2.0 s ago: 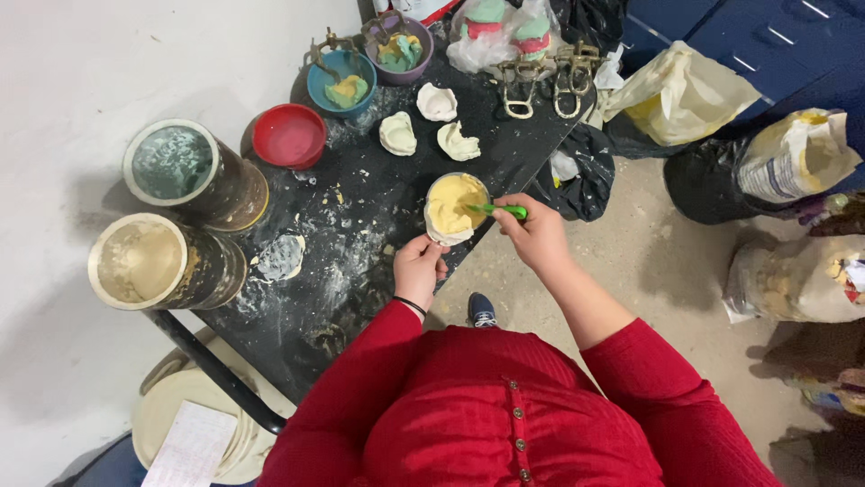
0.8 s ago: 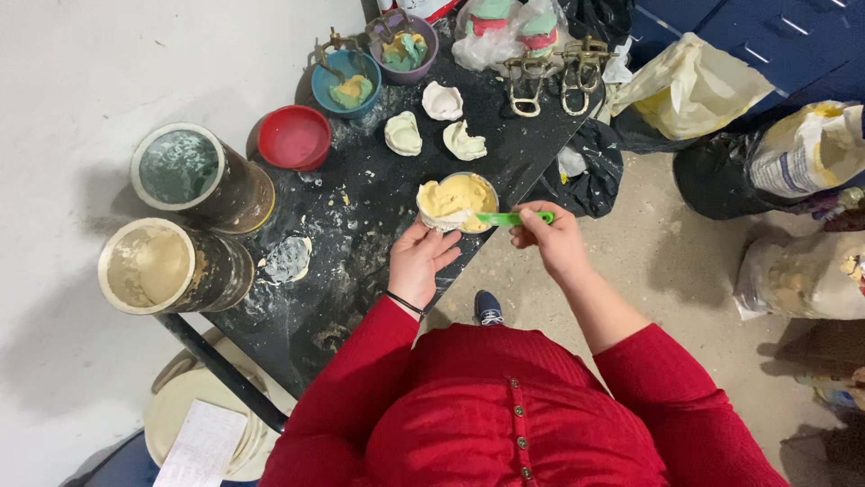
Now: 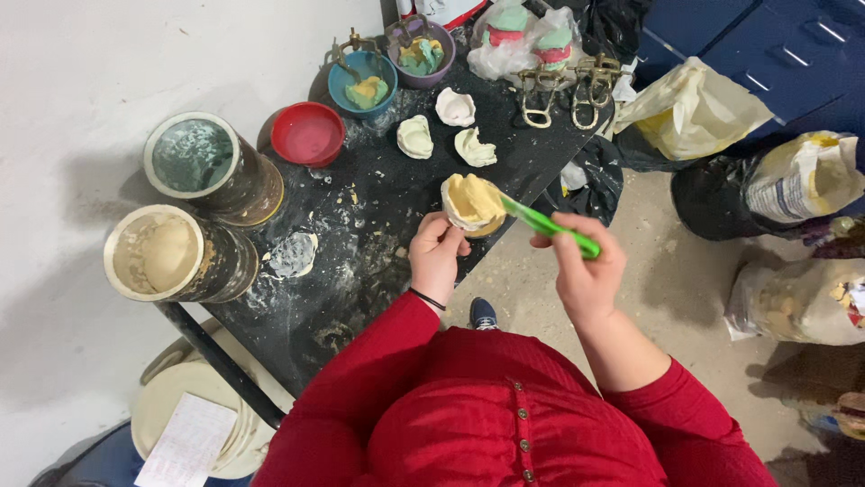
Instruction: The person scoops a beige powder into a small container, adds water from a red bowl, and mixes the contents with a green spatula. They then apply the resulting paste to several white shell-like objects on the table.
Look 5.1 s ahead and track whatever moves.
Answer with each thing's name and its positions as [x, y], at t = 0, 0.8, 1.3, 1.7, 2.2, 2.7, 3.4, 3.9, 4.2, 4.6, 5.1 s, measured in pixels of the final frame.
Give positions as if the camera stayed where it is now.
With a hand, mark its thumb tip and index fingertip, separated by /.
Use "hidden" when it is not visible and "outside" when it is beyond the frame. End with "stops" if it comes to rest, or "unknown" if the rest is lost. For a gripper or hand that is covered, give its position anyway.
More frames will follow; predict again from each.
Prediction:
green spatula: [541, 222] [543, 238] [542, 221] [552, 209] [556, 208] [567, 225] [532, 219] [513, 232] [517, 225] [540, 217] [554, 217]
white dental mold filled with yellow paste: [468, 202] [465, 202] [475, 207] [480, 207] [486, 210] [468, 205] [434, 201] [439, 209] [431, 208] [454, 197] [459, 198]
left hand: [460, 224]/[464, 222] [456, 226]/[464, 226] [459, 230]/[467, 230] [464, 231]/[472, 231] [472, 233]/[478, 234] [459, 226]/[465, 230] [431, 221]/[433, 217] [442, 224]/[437, 213] [430, 225]/[428, 216] [451, 216]/[451, 208] [456, 217]/[456, 209]
right hand: [553, 233]/[553, 219] [546, 249]/[543, 236] [545, 228]/[542, 217] [568, 211]/[562, 205] [573, 204]/[568, 199] [577, 233]/[578, 221] [542, 223]/[541, 213] [520, 234]/[515, 225] [548, 224]/[536, 223] [542, 234]/[551, 214] [565, 237]/[570, 220]

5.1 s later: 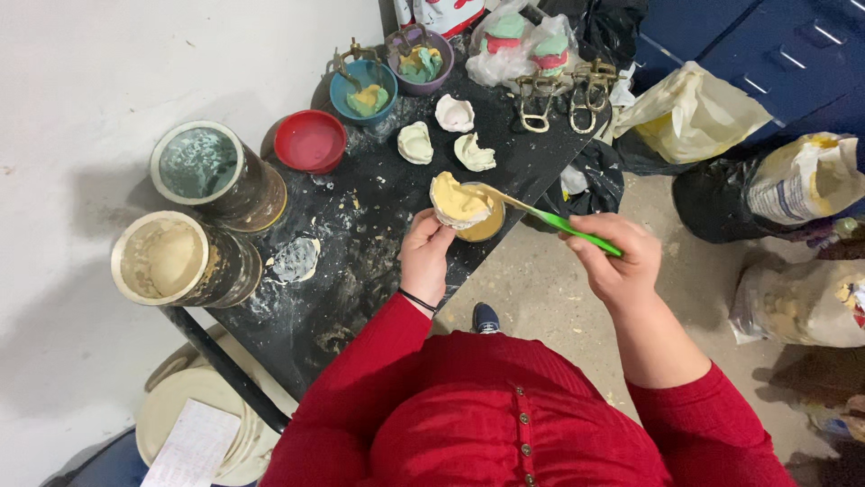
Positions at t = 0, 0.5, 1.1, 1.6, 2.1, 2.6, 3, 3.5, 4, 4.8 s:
green spatula: [550, 218] [548, 214] [531, 211] [540, 218] [537, 202] [534, 197] [506, 211] stops
white dental mold filled with yellow paste: [458, 202] [461, 199] [470, 201] [471, 201] [477, 206] [454, 207] [444, 206] [446, 176] [433, 166] [479, 115]
pinkish-white dental mold: [454, 114] [454, 114] [454, 114] [454, 114] [454, 114] [454, 114] [454, 114] [454, 114] [454, 111] [433, 134]
left hand: [456, 220]/[456, 213] [463, 221]/[461, 209] [469, 219]/[470, 211] [468, 219]/[469, 212] [474, 223]/[475, 217] [451, 224]/[451, 217] [440, 224]/[441, 216] [442, 194]/[443, 188] [428, 186]/[431, 176] [464, 137]/[462, 133]
right hand: [562, 238]/[567, 222] [559, 226]/[563, 212] [536, 222]/[538, 207] [551, 228]/[552, 216] [544, 206]/[547, 193] [562, 195]/[551, 191] [535, 192]/[517, 195] [483, 170]/[488, 114] [469, 125]/[468, 93] [514, 148]/[529, 108]

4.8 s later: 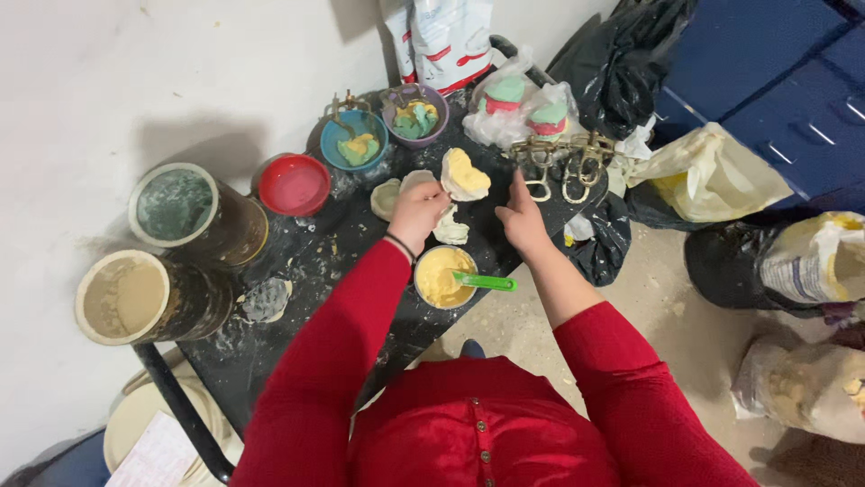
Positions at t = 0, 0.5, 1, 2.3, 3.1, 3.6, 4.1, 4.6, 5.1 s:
green spatula: [482, 281] [482, 281] [482, 281] [482, 281] [473, 280] [444, 307] [455, 304] [448, 286] [450, 324]
white dental mold filled with yellow paste: [465, 174] [482, 168] [490, 166] [486, 173] stops
left hand: [448, 193]/[448, 188] [468, 182]/[464, 179] [476, 183]/[474, 179] [440, 240]/[444, 222] [411, 282]/[430, 255] [411, 263]/[434, 248] [414, 258]/[421, 242] [425, 263]/[443, 249] [409, 255]/[421, 242]
right hand: [498, 210]/[518, 170] [522, 208]/[522, 192] [547, 224]/[548, 209] [508, 307]/[507, 255] [487, 270]/[482, 240] [476, 306]/[476, 299] [473, 313]/[489, 309] [488, 282]/[477, 276] [466, 325]/[475, 321]

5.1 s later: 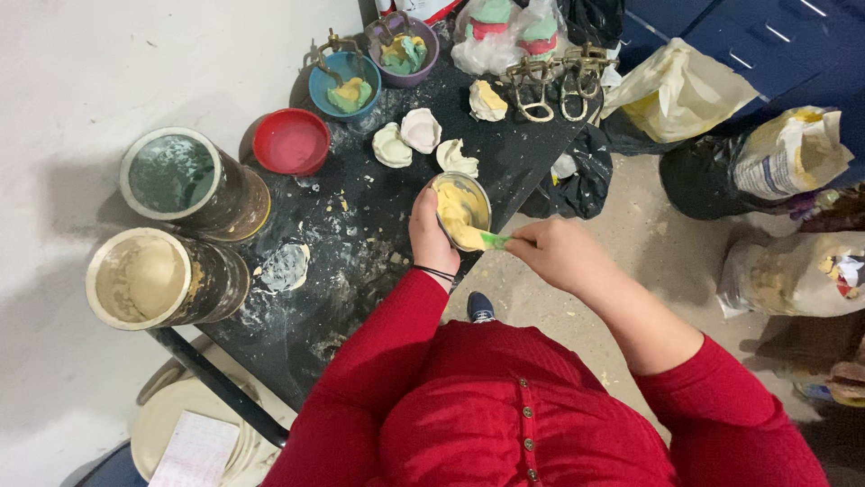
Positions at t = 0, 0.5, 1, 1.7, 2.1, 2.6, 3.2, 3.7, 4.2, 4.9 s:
green spatula: [492, 241] [513, 214] [524, 222] [489, 220] [504, 196] [496, 200] [489, 246] [506, 236] stops
small metal cup of yellow paste: [459, 211] [473, 214] [463, 214] [467, 214] [473, 223] [477, 223] [469, 216] [467, 232] stops
pinkish-white dental mold: [420, 130] [420, 130] [420, 130] [420, 130] [420, 130] [420, 130] [420, 130] [420, 130] [425, 129] [421, 111]
left hand: [431, 188]/[438, 176] [436, 191]/[452, 188] [434, 188]/[445, 176] [430, 191]/[443, 185] [450, 202]/[455, 184] [454, 201]/[455, 184] [436, 197]/[443, 180] [433, 220]/[442, 202] [410, 139]/[423, 104] [426, 137]/[410, 80]
right hand: [506, 241]/[510, 239] [517, 221]/[522, 208] [554, 232]/[553, 219] [510, 229]/[509, 249] [543, 200]/[535, 189] [527, 195]/[517, 191] [507, 251]/[501, 259] [525, 243]/[520, 250] stops

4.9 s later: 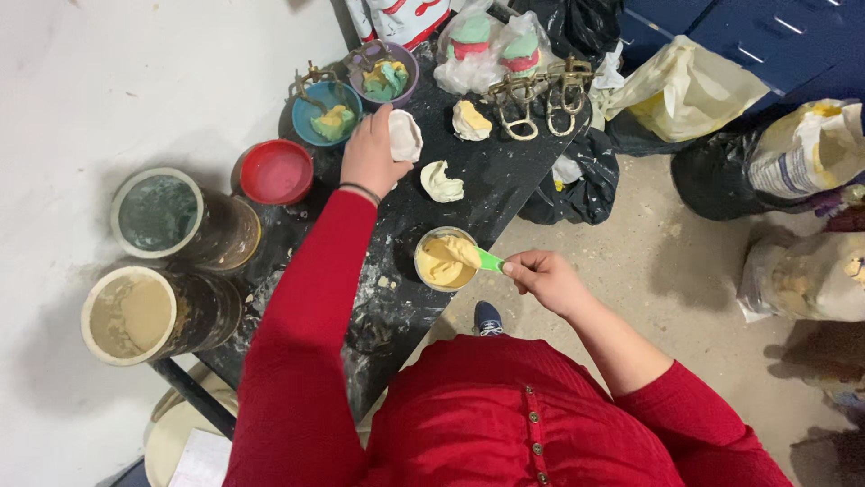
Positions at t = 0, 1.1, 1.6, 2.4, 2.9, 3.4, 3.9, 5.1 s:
pinkish-white dental mold: [403, 137] [433, 251] [410, 274] [435, 283] stops
left hand: [408, 162]/[389, 108] [458, 274]/[415, 216] [432, 294]/[394, 244] [456, 301]/[417, 257] [457, 301]/[416, 257] [457, 300]/[417, 255] [454, 300]/[418, 255] [450, 304]/[416, 253]
right hand: [507, 268]/[502, 277] [500, 266]/[497, 251] [503, 272]/[500, 252] [489, 248]/[491, 241] [490, 251]/[491, 245] [491, 250]/[490, 245] [491, 252]/[492, 246] [492, 259]/[492, 252]

